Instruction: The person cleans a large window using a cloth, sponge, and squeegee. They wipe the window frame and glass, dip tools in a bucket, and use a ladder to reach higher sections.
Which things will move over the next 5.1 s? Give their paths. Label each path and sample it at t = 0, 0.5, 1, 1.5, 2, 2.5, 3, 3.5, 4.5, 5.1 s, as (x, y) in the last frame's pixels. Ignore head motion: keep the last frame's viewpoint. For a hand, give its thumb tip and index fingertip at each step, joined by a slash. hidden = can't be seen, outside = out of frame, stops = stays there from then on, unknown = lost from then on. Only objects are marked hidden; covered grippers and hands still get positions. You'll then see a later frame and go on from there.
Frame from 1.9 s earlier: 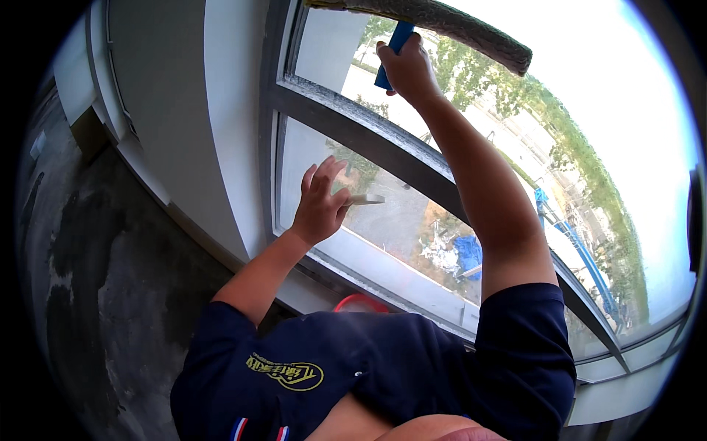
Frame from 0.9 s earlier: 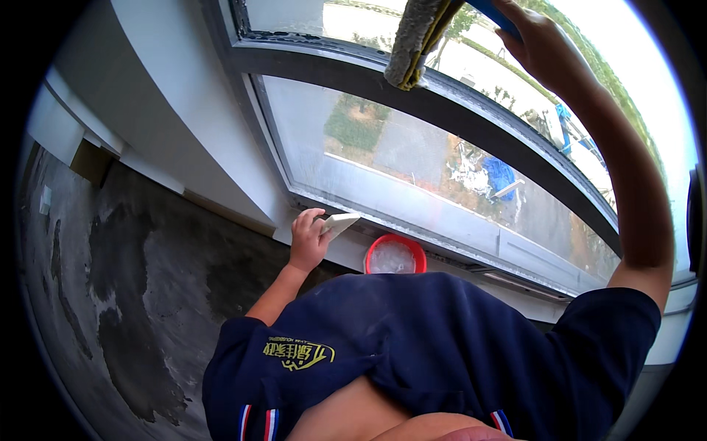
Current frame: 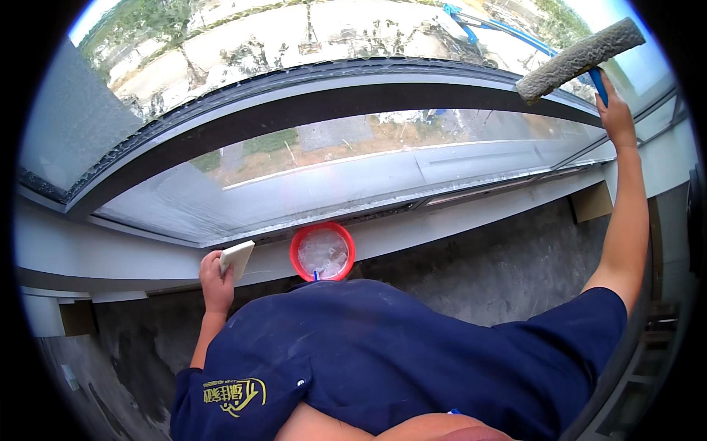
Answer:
fluffy window washer with blue handle: (581, 60) (536, 121) (500, 162) (388, 148) (183, 190) (152, 225) (280, 198) (505, 137) (373, 191) (200, 210)
white square sponge: (236, 258) (225, 276) (210, 310) (220, 293) (215, 320) (228, 342) (226, 313) (278, 260) (263, 280) (234, 323)
left hand: (231, 267)/(225, 260) (219, 284)/(210, 275) (208, 316)/(198, 311) (216, 297)/(213, 294) (214, 324)/(215, 322) (227, 345)/(227, 343) (223, 314)/(220, 311) (273, 261)/(270, 256) (262, 282)/(259, 279) (233, 326)/(232, 325)
right hand: (597, 92)/(598, 67) (609, 158)/(612, 159) (498, 170)/(493, 178) (359, 175)/(368, 173) (173, 234)/(179, 232) (146, 246)/(151, 245) (283, 220)/(287, 224) (486, 152)/(483, 158) (354, 210)/(360, 209) (207, 239)/(210, 233)

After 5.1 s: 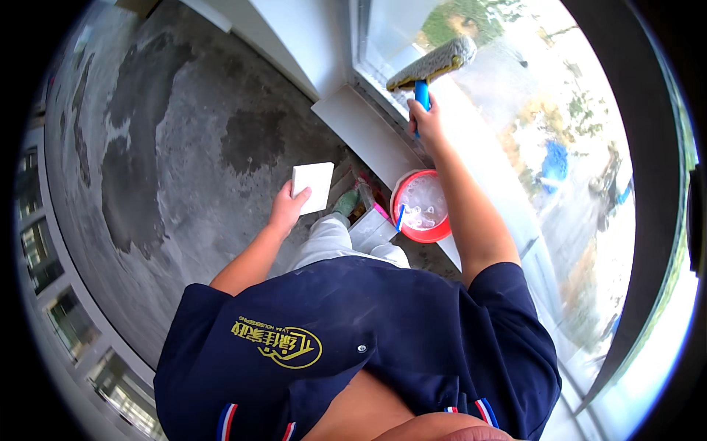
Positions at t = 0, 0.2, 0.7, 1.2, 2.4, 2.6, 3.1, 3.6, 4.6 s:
fluffy window washer with blue handle: (431, 66) (375, 24) (368, 52) (461, 162) (457, 222) (446, 200) (451, 217) stops
white square sponge: (313, 186) (292, 200) (288, 209) (307, 190) (384, 193) (383, 190) (377, 189) (361, 227) (358, 235)
left hand: (310, 190)/(307, 183) (290, 202)/(288, 197) (286, 209)/(285, 207) (307, 192)/(303, 187) (382, 194)/(378, 183) (379, 189)/(377, 179) (369, 188)/(369, 180) (356, 224)/(356, 220) (354, 233)/(354, 231)
right hand: (410, 102)/(414, 96) (371, 59)/(377, 59) (369, 82)/(378, 75) (454, 181)/(463, 173) (444, 239)/(453, 234) (441, 225)/(451, 214) (413, 224)/(413, 223) (416, 196)/(424, 196) (423, 195)/(425, 194)

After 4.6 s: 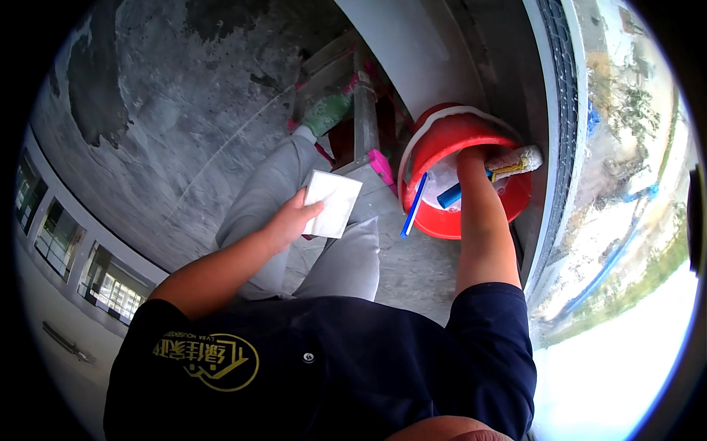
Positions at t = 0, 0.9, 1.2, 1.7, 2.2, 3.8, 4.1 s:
white square sponge: (330, 204) (340, 215) (348, 223) (428, 293) (526, 389) outside (579, 440)
dark green squeegee: hidden (453, 163) (476, 181) (526, 317) (532, 420) (497, 398) outside
left hand: (322, 204)/(325, 190) (333, 217)/(335, 198) (340, 226)/(342, 203) (427, 306)/(435, 266) (548, 408)/(554, 362) unknown
right hand: (461, 134)/(463, 132) (465, 176)/(465, 173) (490, 199)/(490, 197) (526, 359)/(525, 355) (494, 419)/(499, 425) (493, 407)/(488, 402) outside

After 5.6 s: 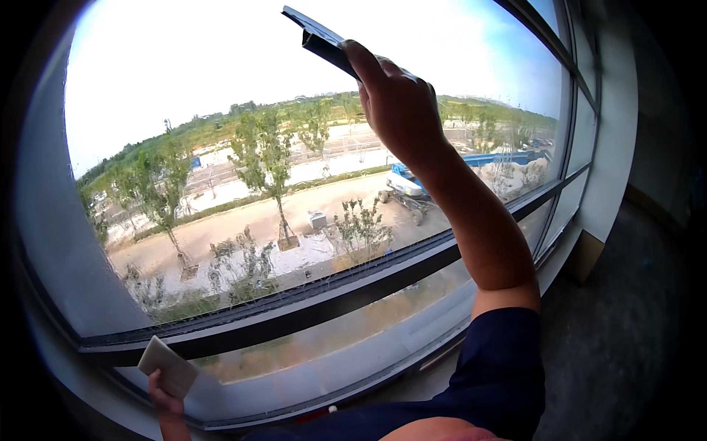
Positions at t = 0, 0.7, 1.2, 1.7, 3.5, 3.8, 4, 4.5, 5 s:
white square sponge: (168, 366) (161, 363) (160, 370) (157, 364) (178, 403) (182, 410) (178, 417) (181, 426) (186, 436)
dark green squeegee: (329, 44) outside outside (336, 188) (266, 292) (271, 84) (183, 302) (123, 223) (82, 249)
left hand: (156, 373)/(161, 360) (149, 368)/(154, 357) (149, 372)/(155, 361) (147, 368)/(155, 357) (166, 405)/(172, 395) (171, 411)/(177, 401) (167, 419)/(172, 409) (169, 428)/(175, 418) (176, 438)/(180, 429)
right hand: (373, 73)/(363, 47) (436, 0)/outside (465, 6)/outside (369, 205)/(364, 184) (291, 288)/(283, 276) (282, 79)/(290, 57) (206, 304)/(201, 293) (128, 230)/(129, 202) (87, 251)/(85, 224)

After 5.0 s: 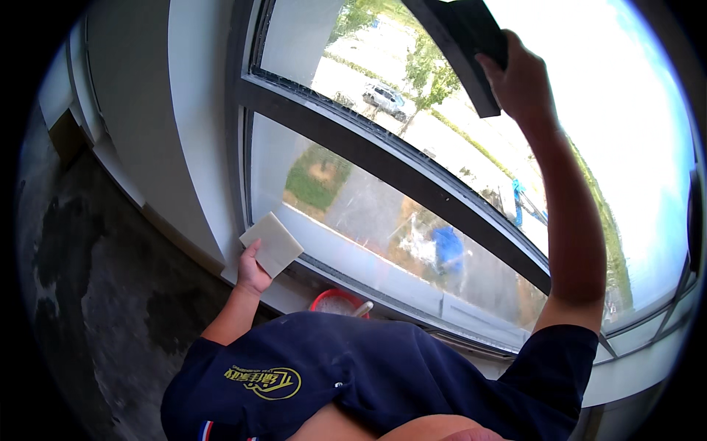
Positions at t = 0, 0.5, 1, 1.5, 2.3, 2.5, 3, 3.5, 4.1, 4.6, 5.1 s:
white square sponge: (272, 244) (260, 257) (251, 268) (241, 282) (246, 279) (254, 270) (225, 284) (233, 268) (219, 281) (232, 272) (232, 271)
dark green squeegee: (466, 44) outside outside outside outside outside outside hidden outside hidden hidden
left hand: (259, 239)/(271, 232) (247, 253)/(258, 245) (236, 264)/(248, 257) (228, 279)/(238, 271) (233, 276)/(243, 268) (239, 266)/(251, 260) (212, 283)/(221, 274) (220, 265)/(229, 258) (206, 276)/(214, 267) (219, 270)/(227, 262) (218, 268)/(229, 259)
right hand: (483, 60)/(501, 44) outside outside outside outside outside outside unknown

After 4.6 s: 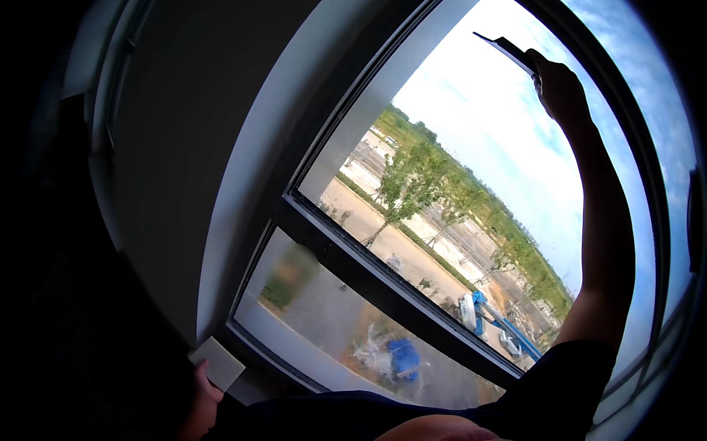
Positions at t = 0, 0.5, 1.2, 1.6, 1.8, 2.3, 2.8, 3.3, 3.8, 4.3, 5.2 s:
white square sponge: (217, 364) (216, 362) (227, 353) (247, 368) (250, 359) (284, 372) (278, 365) (276, 363) (316, 362) (277, 343) (355, 300)
dark green squeegee: (511, 54) (548, 72) (588, 98) (640, 200) (611, 142) (563, 166) (486, 200) (605, 286) (541, 205) (607, 341) (649, 229)
left hand: (203, 359)/(211, 353) (203, 357)/(213, 350) (214, 347)/(224, 343) (232, 357)/(243, 352) (241, 352)/(251, 349) (275, 365)/(285, 363) (269, 358)/(280, 356) (268, 355)/(278, 355) (312, 354)/(321, 353) (271, 335)/(277, 328) (349, 286)/(356, 285)
right hand: (537, 69)/(528, 49) (530, 30)/(528, 31) (602, 120)/(603, 105) (644, 201)/(655, 194) (613, 166)/(620, 156) (569, 114)/(567, 113) (480, 209)/(489, 200) (592, 296)/(597, 299) (531, 212)/(540, 204) (610, 341)/(612, 346) (642, 247)/(653, 239)

